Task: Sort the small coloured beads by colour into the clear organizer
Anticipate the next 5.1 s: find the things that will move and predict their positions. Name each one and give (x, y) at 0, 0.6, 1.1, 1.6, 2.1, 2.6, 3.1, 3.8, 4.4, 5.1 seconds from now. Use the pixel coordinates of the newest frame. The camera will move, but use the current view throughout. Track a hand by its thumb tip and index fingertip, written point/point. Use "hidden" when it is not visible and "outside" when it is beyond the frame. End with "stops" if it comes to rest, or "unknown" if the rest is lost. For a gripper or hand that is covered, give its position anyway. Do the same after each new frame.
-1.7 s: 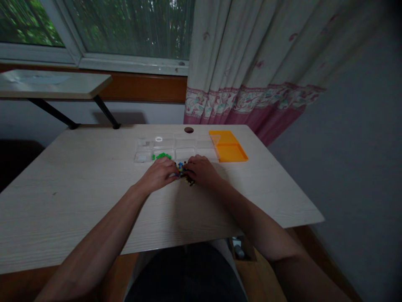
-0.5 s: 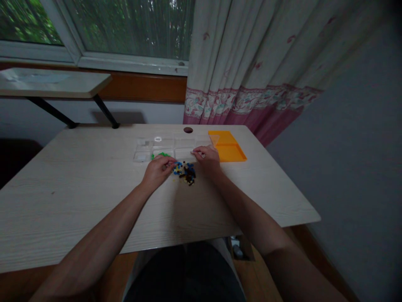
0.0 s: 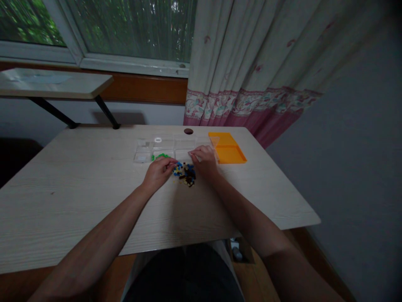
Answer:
small blue bead: (177, 162) (179, 162) (193, 154) hidden hidden hidden hidden hidden hidden hidden
small blue bead: hidden hidden hidden hidden hidden hidden (173, 164) (175, 164) (190, 154) hidden
left hand: (176, 165)/(177, 163) (175, 166)/(177, 161) (173, 175)/(176, 172) (176, 176)/(176, 171) (177, 175)/(176, 174) (177, 174)/(174, 173) (175, 165)/(172, 167) (176, 163)/(175, 159) (173, 162)/(176, 161) (177, 175)/(177, 173)
right hand: (191, 154)/(189, 155) (180, 163)/(180, 163) (196, 153)/(195, 154) (196, 153)/(196, 153) (196, 152)/(196, 153) (194, 154)/(195, 155) (189, 155)/(189, 155) (177, 167)/(177, 165) (192, 154)/(191, 155) (194, 153)/(193, 154)

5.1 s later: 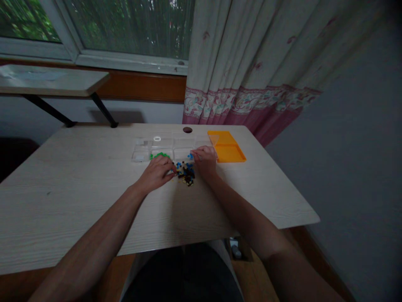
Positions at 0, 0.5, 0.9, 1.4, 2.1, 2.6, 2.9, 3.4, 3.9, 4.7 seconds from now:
small blue bead: hidden hidden (172, 162) (176, 162) (186, 155) hidden hidden hidden hidden hidden
left hand: (176, 175)/(175, 172) (176, 174)/(174, 173) (173, 161)/(172, 162) (176, 162)/(174, 165) (175, 165)/(176, 164) (177, 176)/(179, 172) (178, 175)/(179, 173) (179, 175)/(178, 174) (174, 162)/(173, 163) (169, 156)/(168, 158)
right hand: (193, 152)/(192, 153) (191, 153)/(190, 154) (179, 165)/(176, 160) (178, 165)/(176, 163) (186, 155)/(186, 155) (189, 154)/(189, 155) (190, 152)/(189, 154) (191, 153)/(190, 153) (183, 161)/(180, 159) (164, 211)/(160, 203)

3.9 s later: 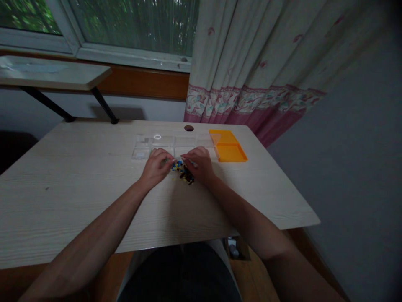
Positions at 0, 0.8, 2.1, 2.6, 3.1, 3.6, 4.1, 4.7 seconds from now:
small blue bead: hidden (161, 206) (189, 153) hidden hidden hidden hidden hidden
left hand: (175, 160)/(174, 161) (169, 154)/(168, 156) (170, 165)/(175, 163) (171, 166)/(174, 164) (172, 168)/(174, 166) (175, 168)/(174, 166) (177, 166)/(174, 166) (172, 156)/(171, 160)
right hand: (183, 159)/(181, 157) (164, 209)/(160, 201) (190, 151)/(189, 152) (190, 151)/(189, 151) (190, 151)/(189, 152) (190, 152)/(189, 152) (190, 151)/(189, 152) (175, 164)/(173, 159)

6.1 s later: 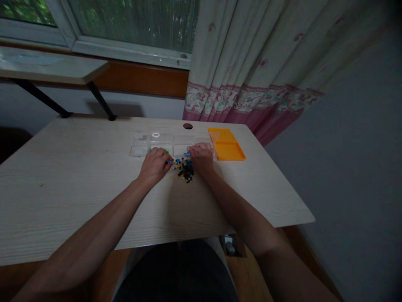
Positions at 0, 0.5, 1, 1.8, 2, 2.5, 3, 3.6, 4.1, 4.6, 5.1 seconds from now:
small blue bead: (171, 162) (173, 160) (173, 157) (188, 150) hidden hidden hidden hidden hidden hidden hidden
small blue bead: hidden hidden hidden hidden hidden hidden hidden (172, 158) (174, 160) (186, 150) hidden
left hand: (172, 164)/(171, 160) (172, 160)/(170, 160) (173, 156)/(171, 159) (169, 157)/(172, 157) (169, 158)/(172, 157) (176, 171)/(174, 166) (174, 167)/(174, 167) (171, 158)/(169, 160) (173, 159)/(171, 162) (174, 163)/(177, 161) (173, 165)/(177, 163)
right hand: (189, 149)/(188, 150) (180, 157)/(178, 156) (175, 160)/(175, 158) (191, 150)/(189, 150) (190, 150)/(189, 150) (190, 149)/(190, 151) (190, 150)/(188, 152) (177, 163)/(174, 158) (176, 163)/(174, 163) (188, 149)/(187, 151) (189, 150)/(187, 148)

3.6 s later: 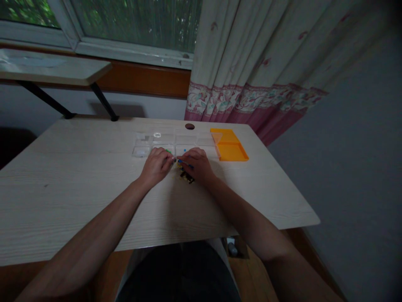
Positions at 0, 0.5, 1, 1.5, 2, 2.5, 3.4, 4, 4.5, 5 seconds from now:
small blue bead: (175, 159) (176, 160) (189, 151) hidden hidden hidden hidden hidden hidden hidden
small blue bead: hidden hidden hidden hidden hidden (179, 161) (176, 155) (185, 152) hidden hidden
left hand: (173, 158)/(172, 161) (176, 159)/(173, 163) (177, 163)/(179, 161) (176, 165)/(179, 164) (176, 165)/(178, 166) (179, 168)/(179, 166) (175, 155)/(174, 159) (175, 156)/(175, 159) (179, 166)/(180, 160) (179, 165)/(178, 163)
right hand: (180, 164)/(177, 159) (178, 164)/(176, 163) (190, 150)/(189, 151) (191, 150)/(189, 149) (191, 149)/(189, 149) (190, 150)/(188, 149) (180, 161)/(178, 157) (186, 154)/(184, 154) (190, 150)/(189, 150) (189, 150)/(188, 150)

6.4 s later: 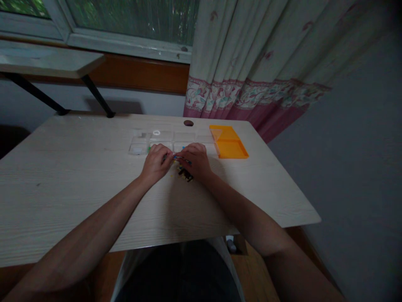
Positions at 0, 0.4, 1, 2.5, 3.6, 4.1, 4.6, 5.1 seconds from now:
small blue bead: (174, 155) (174, 155) (187, 148) hidden hidden hidden hidden hidden
small blue bead: hidden hidden (170, 160) (174, 155) (187, 147) hidden hidden hidden
left hand: (174, 154)/(171, 157) (172, 153)/(171, 157) (171, 162)/(168, 159) (173, 154)/(172, 157) (176, 163)/(179, 158) (177, 165)/(178, 161) (176, 160)/(175, 160) (173, 154)/(172, 157)
right hand: (176, 159)/(175, 155) (179, 156)/(177, 155) (188, 147)/(188, 148) (179, 157)/(177, 156) (189, 147)/(187, 147) (188, 147)/(186, 148) (186, 149)/(184, 149) (176, 160)/(175, 155)

